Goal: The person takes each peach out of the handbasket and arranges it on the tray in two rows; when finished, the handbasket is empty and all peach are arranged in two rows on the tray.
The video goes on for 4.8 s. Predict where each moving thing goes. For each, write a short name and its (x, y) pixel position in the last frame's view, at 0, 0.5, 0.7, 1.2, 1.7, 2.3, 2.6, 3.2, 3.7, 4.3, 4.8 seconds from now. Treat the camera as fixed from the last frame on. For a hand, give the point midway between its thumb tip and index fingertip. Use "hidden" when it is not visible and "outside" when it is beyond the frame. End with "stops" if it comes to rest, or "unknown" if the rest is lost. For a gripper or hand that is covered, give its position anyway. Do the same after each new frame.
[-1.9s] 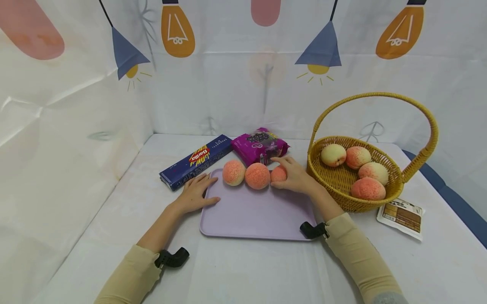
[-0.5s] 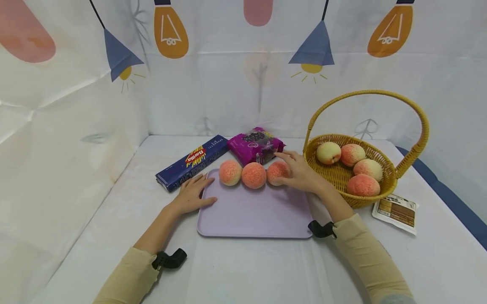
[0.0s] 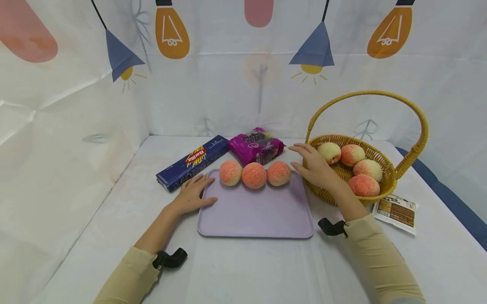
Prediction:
pink and yellow peach: (330, 153) (330, 153) (330, 153) (325, 153) (325, 154) (327, 155) (328, 157) (327, 159) (327, 164) (327, 170) (320, 166)
right hand: (292, 157) (303, 152) (308, 153) (316, 153) (322, 152) (327, 153) (336, 148) (334, 158) (325, 153) (321, 167) (316, 169)

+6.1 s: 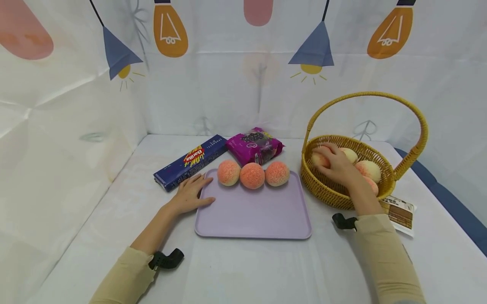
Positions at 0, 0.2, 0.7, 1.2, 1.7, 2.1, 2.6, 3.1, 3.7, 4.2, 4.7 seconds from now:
pink and yellow peach: (322, 159) (322, 156) (322, 155) (314, 154) (294, 157) (275, 160) (252, 169) (239, 179) (234, 190) (230, 197) (228, 201)
right hand: (319, 158) (318, 157) (317, 158) (309, 158) (288, 162) (269, 166) (245, 176) (233, 186) (226, 197) (222, 204) (221, 211)

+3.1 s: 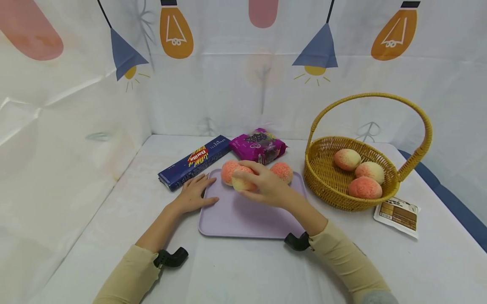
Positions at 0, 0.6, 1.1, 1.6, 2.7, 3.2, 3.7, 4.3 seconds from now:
pink and yellow peach: (243, 179) (238, 189) (234, 196) stops
right hand: (238, 186) (230, 196) (226, 203) (225, 210) (229, 208) (231, 204) (245, 183) (267, 170)

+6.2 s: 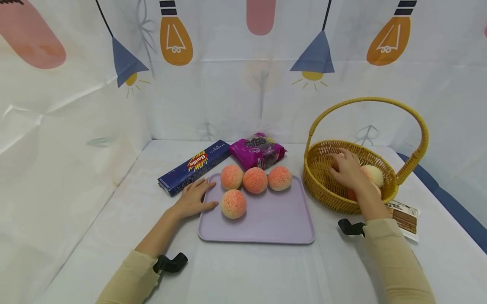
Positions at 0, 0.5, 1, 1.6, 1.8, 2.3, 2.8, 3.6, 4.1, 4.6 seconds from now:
pink and yellow peach: (344, 161) (343, 163) (340, 162) (340, 166) (339, 166) (339, 173) (340, 167) (337, 164) (333, 159) (328, 158)
right hand: (332, 162) (337, 163) (336, 165) (332, 162) (336, 160) (334, 168) (335, 175) (331, 162) (330, 157) (326, 156)

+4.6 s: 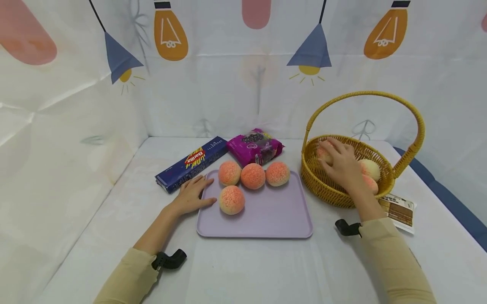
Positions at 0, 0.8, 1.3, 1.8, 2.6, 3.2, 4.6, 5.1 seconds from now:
pink and yellow peach: (231, 200) (231, 200) (231, 200) (231, 200) (231, 200) (224, 200) stops
pink and yellow peach: (326, 153) (304, 154) (283, 165) (267, 179) (254, 191) (249, 199) stops
right hand: (323, 151) (300, 157) (277, 172) (260, 184) (248, 199) (242, 207) stops

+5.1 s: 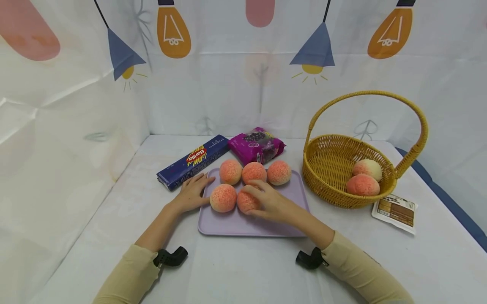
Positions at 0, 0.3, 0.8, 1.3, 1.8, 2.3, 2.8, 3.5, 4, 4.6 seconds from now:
reddish pink peach: (363, 185) (363, 185) (363, 185) (363, 185) (363, 185) (357, 182) (355, 184) (353, 182) (352, 181) (350, 180)
right hand: (245, 204) (245, 204) (274, 181) (319, 165) (339, 167) (349, 180) (350, 183) (346, 181) stops

